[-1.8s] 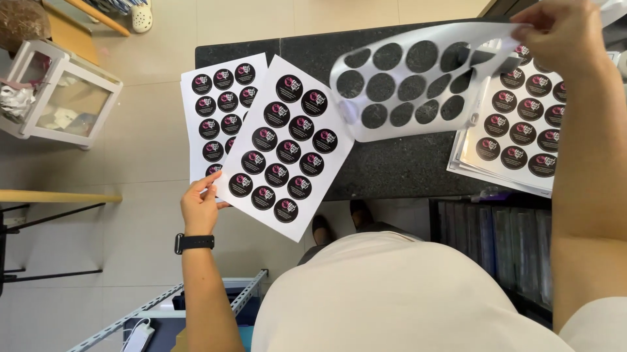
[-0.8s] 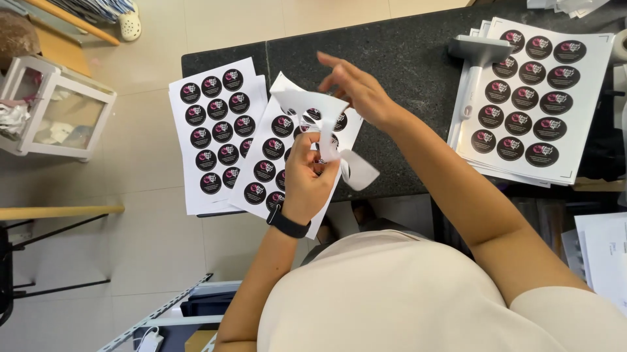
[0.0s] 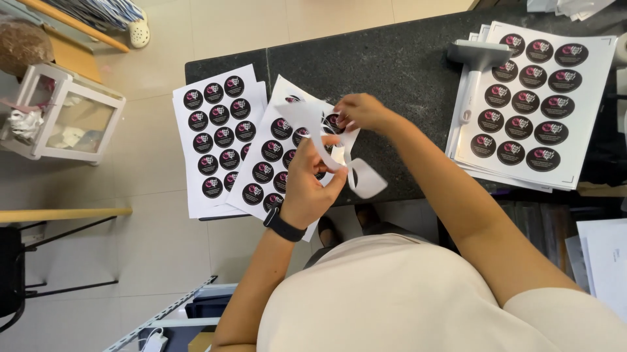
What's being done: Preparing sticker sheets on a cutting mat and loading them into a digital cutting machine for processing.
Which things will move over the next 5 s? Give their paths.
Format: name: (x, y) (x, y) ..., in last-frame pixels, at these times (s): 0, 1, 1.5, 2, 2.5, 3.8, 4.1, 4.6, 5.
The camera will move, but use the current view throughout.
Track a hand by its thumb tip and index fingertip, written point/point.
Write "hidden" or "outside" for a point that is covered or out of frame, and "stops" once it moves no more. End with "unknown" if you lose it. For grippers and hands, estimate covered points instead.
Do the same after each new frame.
white sheet of round black stickers: (290, 158) (299, 161) (298, 163) (242, 151) stops
white sticker waste film with round holes: (328, 142) (390, 41) (432, 39) (474, 37) (310, 178) (354, 155) (362, 164) (340, 202) (412, 99)
left hand: (346, 166)/(338, 144) (318, 177)/(299, 150) (283, 179)/(240, 161) (206, 179)/(205, 179) (289, 150)/(341, 143) (314, 170)/(307, 161) (319, 179)/(285, 147) (286, 176)/(282, 175) (333, 163)/(321, 146)
right hand: (341, 108)/(337, 110) outside unknown

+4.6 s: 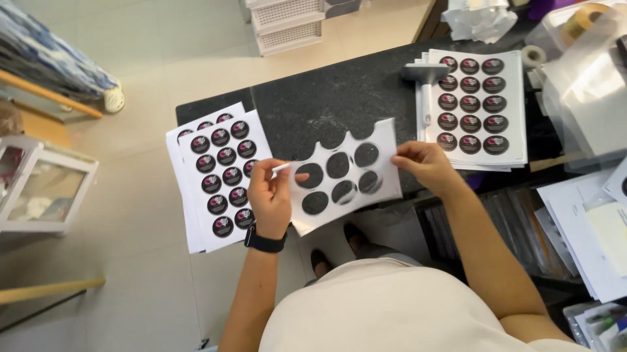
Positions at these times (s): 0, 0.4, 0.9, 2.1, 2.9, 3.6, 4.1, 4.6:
white sticker waste film with round holes: (341, 176) (382, 95) outside outside outside hidden hidden hidden
left hand: (288, 166)/(285, 166) (325, 161)/(311, 152) (349, 155)/(345, 151) (386, 182)/(386, 179) (397, 205)/(397, 202) outside outside outside
right hand: (392, 160)/(391, 155) (434, 93)/(433, 87) (490, 7)/(494, 9) (582, 172)/(624, 169) (563, 225)/(574, 214) outside outside unknown

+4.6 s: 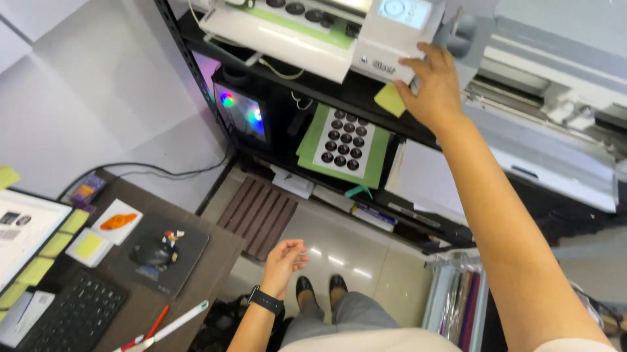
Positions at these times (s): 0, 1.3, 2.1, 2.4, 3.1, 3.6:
green cutting mat with sticker sheet: (299, 14) outside (245, 44) (190, 166) outside (98, 324)
left hand: (301, 246)/(303, 244) (273, 68)/(269, 71) (228, 136)/(212, 132) (210, 258)/(188, 254) outside outside
right hand: (396, 80)/(402, 61) (386, 17)/(392, 7) (386, 20)/(387, 1) (338, 156)/(336, 156) (365, 164)/(375, 171) (358, 168)/(376, 169)

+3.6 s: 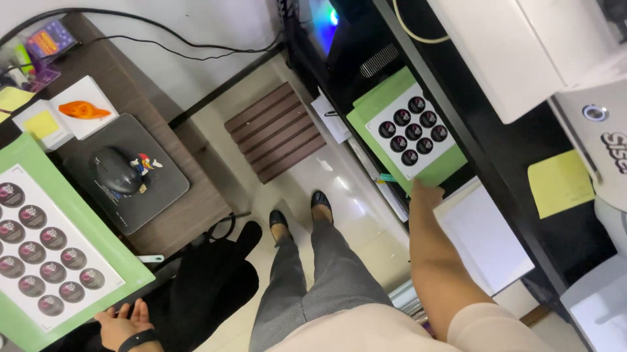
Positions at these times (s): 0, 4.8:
green cutting mat with sticker sheet: (34, 249) outside
green cutting mat with sticker sheet: (413, 130) outside
left hand: (93, 314)/(114, 306) outside

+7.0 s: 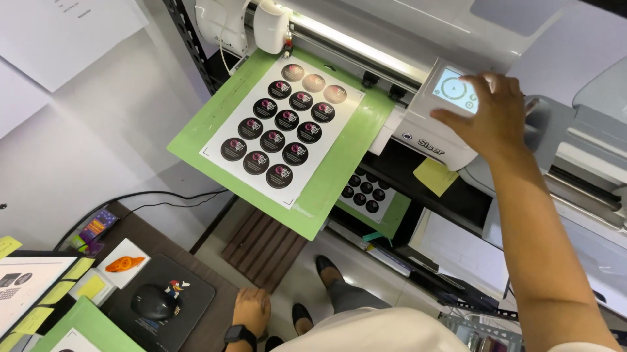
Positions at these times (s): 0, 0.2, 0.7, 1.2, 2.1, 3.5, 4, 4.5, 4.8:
right hand: (435, 115)/(462, 80) (437, 109)/(463, 79) (437, 108)/(462, 81) (436, 109)/(460, 81) (436, 109)/(459, 78) (439, 112)/(448, 84) (436, 112)/(466, 70) (437, 111)/(458, 78) (435, 110)/(460, 74)

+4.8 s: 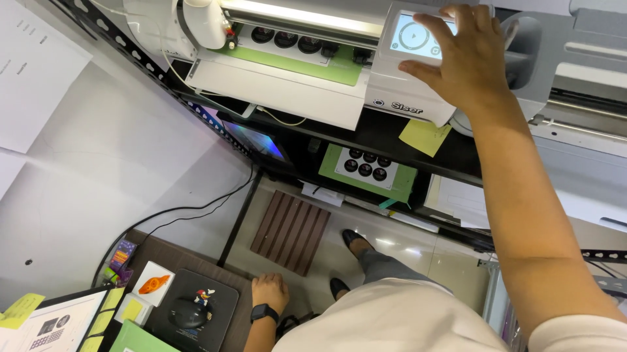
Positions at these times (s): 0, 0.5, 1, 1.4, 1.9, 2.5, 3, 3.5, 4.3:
right hand: (402, 64)/(419, 15) (403, 64)/(422, 18) (404, 66)/(431, 43) (405, 64)/(437, 25) (404, 67)/(419, 20) (406, 69)/(406, 28) (405, 67)/(429, 22) (407, 67)/(432, 34) (406, 65)/outside

